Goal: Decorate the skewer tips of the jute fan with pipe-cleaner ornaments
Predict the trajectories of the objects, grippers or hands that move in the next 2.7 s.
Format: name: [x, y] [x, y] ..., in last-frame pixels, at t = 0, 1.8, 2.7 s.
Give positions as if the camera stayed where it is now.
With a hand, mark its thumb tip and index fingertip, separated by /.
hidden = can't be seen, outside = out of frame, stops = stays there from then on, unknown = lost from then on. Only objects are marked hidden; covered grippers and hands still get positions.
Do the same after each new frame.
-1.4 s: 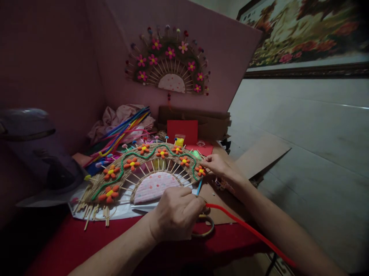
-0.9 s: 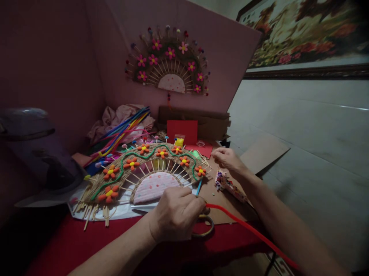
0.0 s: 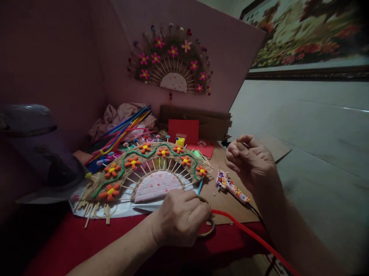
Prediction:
red pipe cleaner: [255, 236] [252, 245] [245, 240]
left hand: [207, 216]/[205, 220] [208, 223]/[211, 224] [208, 225]/[210, 228]

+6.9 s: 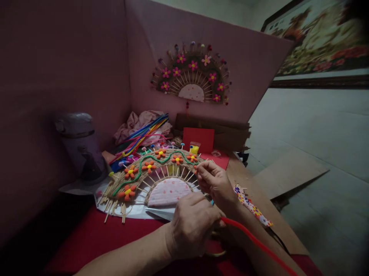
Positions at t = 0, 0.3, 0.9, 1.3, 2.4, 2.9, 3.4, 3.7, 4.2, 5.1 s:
red pipe cleaner: [259, 244] [255, 195] [214, 161] [220, 168] [242, 190] [233, 179] [210, 160] [207, 158] [203, 157] [207, 176]
left hand: [221, 222]/[224, 227] [198, 191]/[204, 191] [191, 176]/[192, 179] [194, 180]/[195, 183] [203, 190]/[205, 191] [202, 185]/[205, 187] [197, 178]/[194, 182] [197, 176]/[192, 181] [193, 175]/[191, 179] [174, 172]/[173, 170]
right hand: [199, 166]/[200, 169] [201, 177]/[202, 179] [212, 216]/[211, 222] [207, 194]/[208, 196] [208, 187]/[207, 189] [208, 181]/[207, 186] [223, 176]/[210, 180] [234, 176]/[210, 167] [214, 187]/[209, 175] [210, 180]/[208, 178]

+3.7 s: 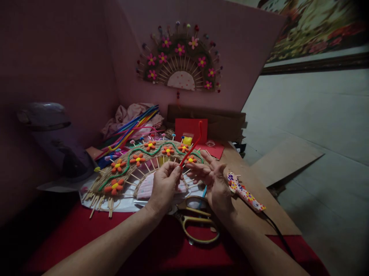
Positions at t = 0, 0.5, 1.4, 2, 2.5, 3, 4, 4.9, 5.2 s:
jute fan with orange flowers: [156, 166] [156, 166] [156, 166] [157, 166] [157, 167] [157, 167] [168, 142] [208, 139] [207, 140]
red pipe cleaner: [193, 146] [190, 145] [196, 166] [194, 170] [172, 201] [173, 195] [182, 189] [194, 202] [194, 202]
left hand: [184, 165]/[180, 170] [180, 164]/[178, 169] [163, 164]/[162, 162] [165, 175]/[163, 169] [165, 174]/[163, 166] [162, 177]/[165, 159] [174, 151]/[173, 131] [199, 144]/[202, 146] [149, 130]/[151, 131]
right hand: [221, 162]/[198, 155] [202, 175]/[195, 162] [199, 168]/[198, 167] [196, 172]/[193, 172] [177, 199]/[176, 203] [180, 200]/[177, 197] [182, 184]/[184, 189] [213, 155]/[206, 151] [214, 155]/[207, 154]

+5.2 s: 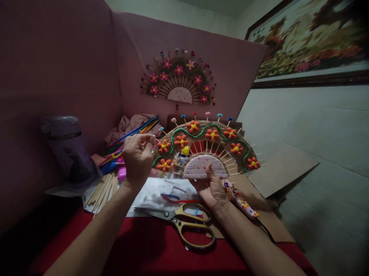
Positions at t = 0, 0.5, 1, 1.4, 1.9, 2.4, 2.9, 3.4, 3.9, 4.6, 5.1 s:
jute fan with orange flowers: [203, 149] [206, 148] [209, 148] [206, 147] [209, 146] [207, 147] [222, 146] [216, 147] [218, 147] [223, 146] [216, 146]
red pipe cleaner: [182, 201] [182, 201] [182, 201] [182, 201] [182, 201] [182, 201] [182, 201] [182, 201] [214, 214] [201, 236] [201, 236]
light blue pipe cleaner piece: [180, 189] [180, 189] [180, 189] [180, 189] [180, 189] [180, 189] [185, 171] [196, 185] [221, 223] [207, 191] [199, 189]
left hand: [151, 139]/[153, 140] [149, 145]/[150, 144] [148, 142]/[150, 143] [161, 156]/[162, 144] [175, 167]/[174, 161] [181, 171]/[177, 173] [182, 181]/[176, 187] [188, 194]/[182, 198] [206, 224]/[202, 225] [190, 193]/[187, 197] [198, 164]/[197, 165]
right hand: [209, 163]/[203, 161] [211, 161]/[207, 160] [214, 161]/[208, 160] [216, 160]/[208, 158] [219, 159]/[211, 158] [218, 159]/[209, 157] [229, 157]/[223, 155] [225, 157]/[218, 156] [225, 156]/[220, 156] [230, 155]/[223, 155] [219, 157]/[213, 156]

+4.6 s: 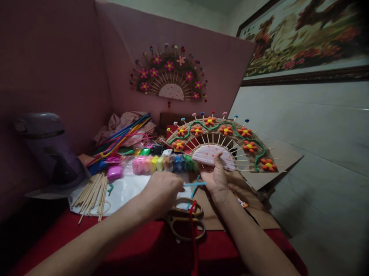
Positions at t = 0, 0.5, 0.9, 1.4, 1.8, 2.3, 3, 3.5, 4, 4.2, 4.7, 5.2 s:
jute fan with orange flowers: [213, 141] [206, 141] [198, 141] [194, 141] [193, 141] [193, 141] [193, 141] [209, 139] [211, 139] [209, 139] [203, 139] [202, 140]
light blue pipe cleaner piece: [194, 185] [185, 188] stops
left hand: [180, 189]/[178, 193] [189, 160]/[188, 161] [187, 131]/[188, 134] [193, 127]/[193, 129] [190, 127]/[191, 130] [189, 129]/[190, 130] [192, 129]/[191, 132] [171, 118]/[170, 123] [161, 141]/[160, 145] [160, 142]/[161, 146] [159, 140]/[161, 139] [159, 139]/[160, 143]
right hand: [220, 150]/[213, 151] [209, 152]/[204, 151] [204, 155]/[198, 152] [202, 155]/[195, 152] [201, 156]/[195, 152] [202, 156]/[195, 151] [202, 156]/[195, 151] [210, 153]/[211, 151] [212, 153]/[214, 151] [210, 154]/[212, 151] [205, 157]/[208, 155] unknown

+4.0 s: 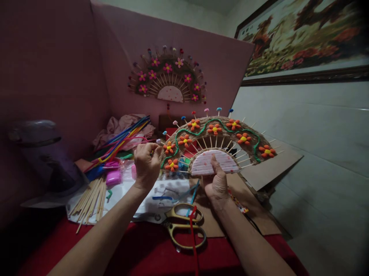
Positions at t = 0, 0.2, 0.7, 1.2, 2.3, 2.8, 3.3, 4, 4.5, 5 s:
jute fan with orange flowers: [210, 144] [209, 144] [202, 145] [202, 145] [202, 145] [202, 145] stops
left hand: [160, 147]/[160, 151] [159, 148]/[160, 152] [158, 145]/[160, 144] [158, 145]/[159, 148] [157, 148]/[159, 149] [155, 146]/[154, 147] [155, 135]/[157, 135] [162, 133]/[166, 134] [164, 137]/[167, 136] [164, 138]/[167, 138]

